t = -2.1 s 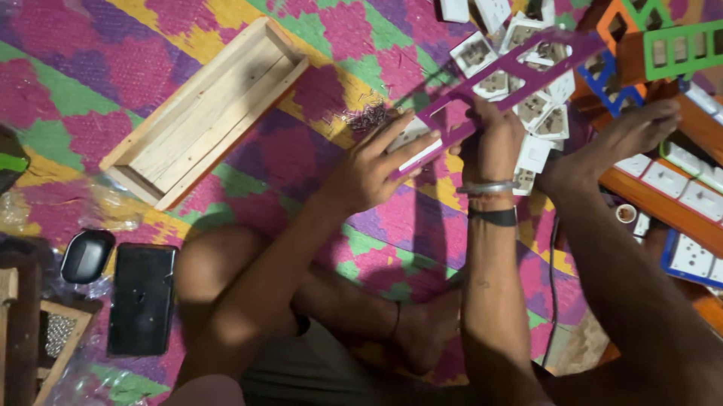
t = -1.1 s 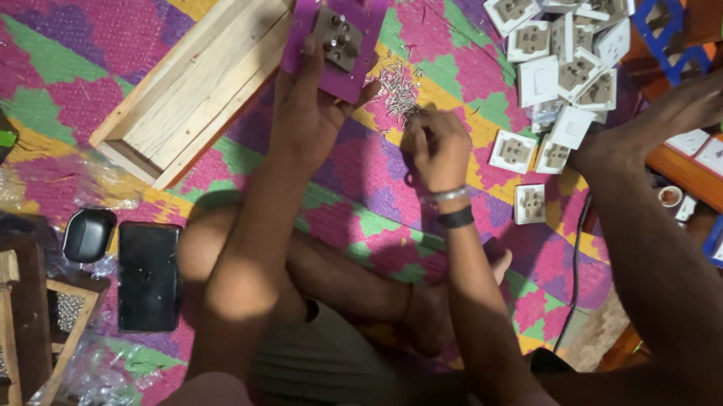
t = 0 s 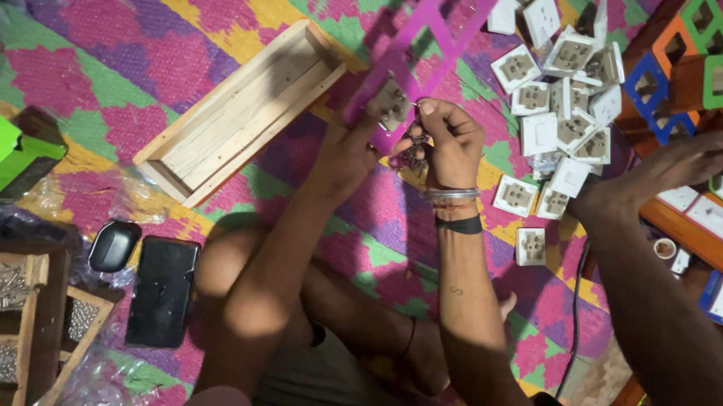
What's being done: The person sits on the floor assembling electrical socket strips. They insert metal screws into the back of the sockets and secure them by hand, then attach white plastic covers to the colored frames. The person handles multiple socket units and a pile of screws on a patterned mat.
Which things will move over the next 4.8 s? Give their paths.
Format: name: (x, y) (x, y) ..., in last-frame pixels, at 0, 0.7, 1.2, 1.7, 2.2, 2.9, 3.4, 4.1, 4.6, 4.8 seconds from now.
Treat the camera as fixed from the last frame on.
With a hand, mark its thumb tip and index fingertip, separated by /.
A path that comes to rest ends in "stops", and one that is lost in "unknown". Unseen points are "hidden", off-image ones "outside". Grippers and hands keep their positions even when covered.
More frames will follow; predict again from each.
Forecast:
pink plastic frame plate: (429, 39) (428, 43) (428, 42) (404, 36) (372, 28) (352, 34) (403, 36) (408, 41) (395, 35) (386, 33)
white socket module: (390, 106) (388, 112) (385, 112) (372, 107) (354, 82) (342, 85) (381, 98) (389, 100) (383, 96) (377, 95)
left hand: (373, 106)/(387, 92) (372, 112)/(387, 98) (362, 107)/(387, 96) (385, 126)/(384, 96) (342, 91)/(349, 70) (338, 98)/(334, 69) (364, 106)/(374, 93) (380, 126)/(377, 99) (380, 122)/(376, 100) (372, 121)/(366, 96)
right hand: (426, 107)/(419, 105) (417, 112)/(419, 113) (413, 113)/(417, 115) (417, 136)/(403, 124) (417, 142)/(410, 135) (389, 133)/(391, 133) (401, 118)/(398, 124) (408, 128)/(402, 129) (400, 133)/(404, 123) (400, 154)/(409, 126)

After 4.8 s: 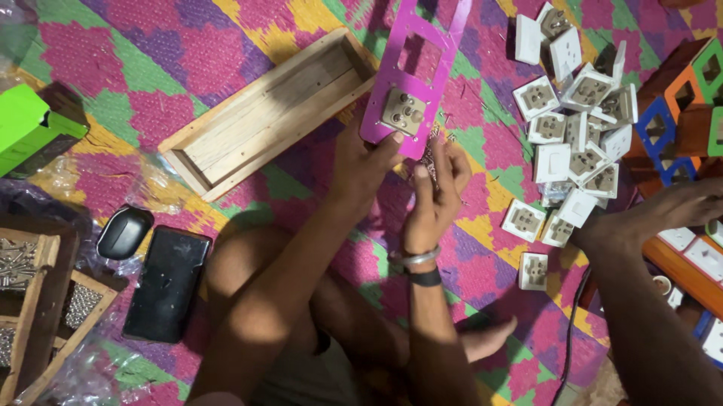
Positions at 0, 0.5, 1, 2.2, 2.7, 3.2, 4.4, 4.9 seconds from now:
pink plastic frame plate: (421, 54) (392, 39) (382, 42) (478, 69) (484, 82) (490, 81) (487, 87) (524, 93)
white socket module: (403, 112) (382, 85) (372, 88) (423, 136) hidden hidden hidden (444, 146)
left hand: (396, 137)/(392, 111) (378, 120)/(370, 75) (368, 114)/(356, 78) (414, 153)/(416, 105) (415, 147)/(404, 123) (420, 147)/(401, 124) (421, 153)/(411, 132) (434, 178)/(436, 140)
right hand: (419, 171)/(431, 146) (433, 152)/(434, 145) (445, 118)/(447, 111) (449, 111)/(449, 107) (425, 136)/(427, 131) (425, 139)/(429, 130) (440, 130)/(457, 134) (493, 136)/(490, 138)

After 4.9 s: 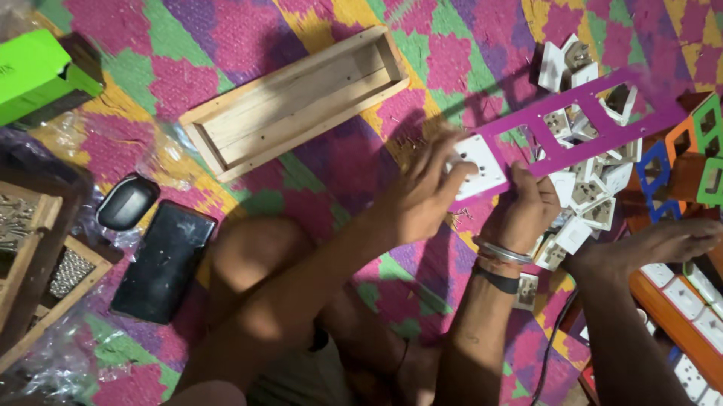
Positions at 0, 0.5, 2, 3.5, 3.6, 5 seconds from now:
pink plastic frame plate: (559, 127) (396, 36) (500, 115) (443, 88) (416, 84) (499, 75)
white socket module: (474, 167) (354, 88) (433, 141) (414, 122) (399, 113) (430, 140)
left hand: (458, 196)/(470, 160) (382, 122)/(324, 39) (428, 169)/(429, 90) (392, 101)/(401, 84) (370, 90)/(381, 74) (422, 123)/(431, 110)
right hand: (519, 163)/(517, 165) (393, 127)/(399, 121) (451, 164)/(451, 159) (459, 166)/(456, 166) (428, 172)/(429, 169) (451, 126)/(450, 122)

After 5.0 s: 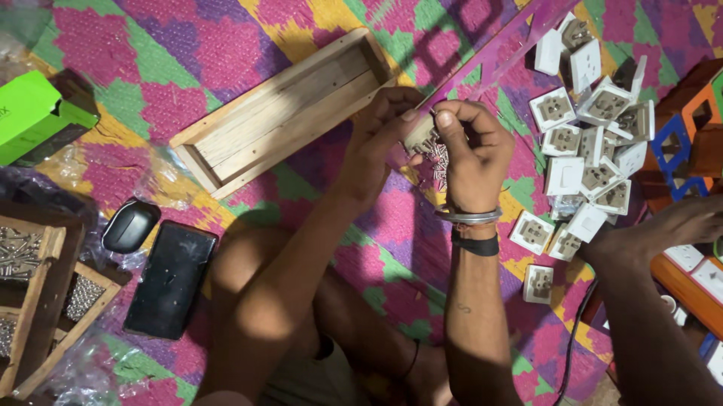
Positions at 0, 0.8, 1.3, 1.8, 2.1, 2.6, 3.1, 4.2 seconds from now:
pink plastic frame plate: (486, 59) (492, 65) (502, 70) (535, 103) (472, 98) (476, 85) (492, 126) (486, 141)
white socket module: (420, 132) (425, 133) (433, 134) (433, 162) (395, 141) (401, 131) (420, 147) (430, 159)
white switch module: (551, 109) (551, 109) (551, 109) (551, 109) (551, 109) (534, 125) (495, 167) (480, 146)
left hand: (411, 115)/(420, 101) (425, 128)/(426, 111) (429, 124)/(433, 104) (431, 183)/(444, 122) (411, 163)/(390, 90) (417, 148)/(402, 77) (419, 173)/(427, 97) (422, 171)/(443, 109)
right hand: (442, 116)/(440, 111) (455, 109)/(454, 117) (457, 117)/(471, 125) (501, 124)/(487, 126) (472, 151)/(453, 149) (512, 144)/(532, 122) (491, 187)/(489, 180) (444, 166)/(478, 153)

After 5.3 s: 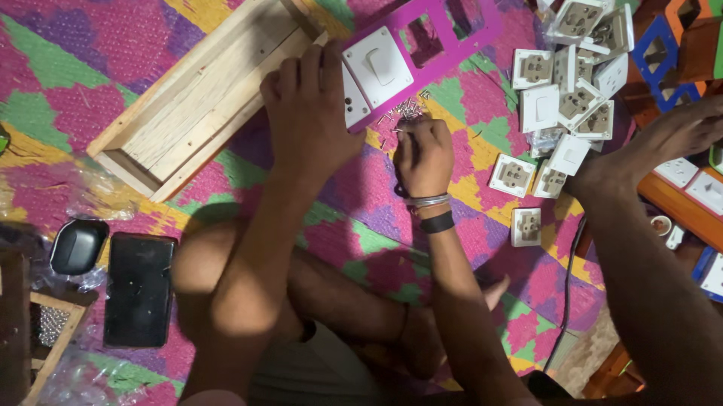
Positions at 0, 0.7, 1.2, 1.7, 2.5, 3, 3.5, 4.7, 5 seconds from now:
pink plastic frame plate: (398, 54) (413, 75) (427, 80) (434, 82) (448, 88) (441, 74) (442, 75) (441, 81) (440, 84)
white socket module: (351, 99) (363, 112) (374, 111) (380, 114) (391, 122) (383, 106) (385, 104) stops
white switch module: (378, 67) (392, 87) (404, 91) (412, 94) (431, 103) (423, 91) (426, 92) stops
left hand: (360, 117)/(333, 40) (357, 138)/(349, 56) (381, 141)/(364, 57) (376, 142)/(375, 59) (389, 141)/(392, 58) (386, 133)/(378, 45) (386, 131)/(385, 47) (388, 133)/(385, 48) (388, 137)/(384, 54)
right hand: (401, 136)/(405, 130) (436, 156)/(433, 135) (457, 127)/(452, 122) (451, 120)/(446, 110) outside outside/(716, 160) (721, 148)/(710, 154) outside outside/(706, 157)

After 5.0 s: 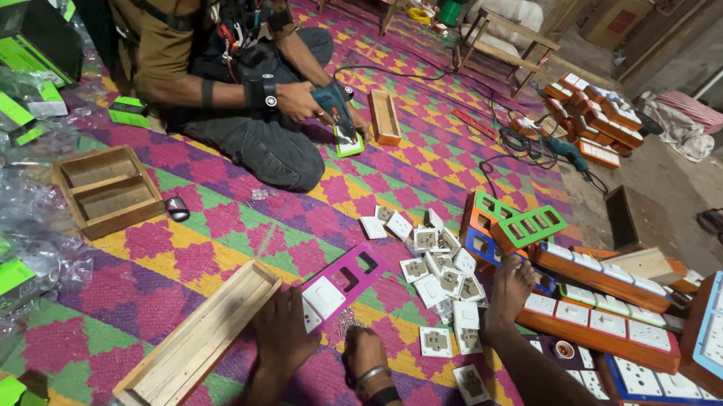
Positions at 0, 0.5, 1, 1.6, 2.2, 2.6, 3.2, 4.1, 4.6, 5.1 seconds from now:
pink plastic frame plate: (336, 289) (337, 293) (330, 290) (333, 284) (337, 287) (350, 289) (352, 283) (360, 306) (363, 314) (318, 278)
white socket module: (310, 315) (313, 320) (309, 322) (310, 314) (313, 317) (326, 322) (329, 315) (332, 329) (330, 336) (298, 313)
white switch module: (324, 297) (327, 302) (321, 301) (322, 294) (327, 297) (340, 299) (342, 293) (350, 313) (351, 321) (309, 289)
left hand: (316, 334)/(296, 284) (318, 338)/(297, 290) (317, 339)/(292, 291) (320, 335)/(295, 290) (314, 326)/(297, 290) (329, 339)/(308, 292) (335, 332)/(314, 285) (330, 346)/(326, 296) (336, 350)/(326, 302) (304, 332)/(280, 289)
right hand: (510, 261)/(509, 270) (517, 263)/(520, 263) (399, 330)/(392, 327) (378, 317)/(374, 317) (342, 323)/(342, 323) (464, 264)/(467, 270) (404, 297)/(398, 295) (374, 289)/(369, 286) (367, 301)/(364, 290) (374, 291)/(372, 292)

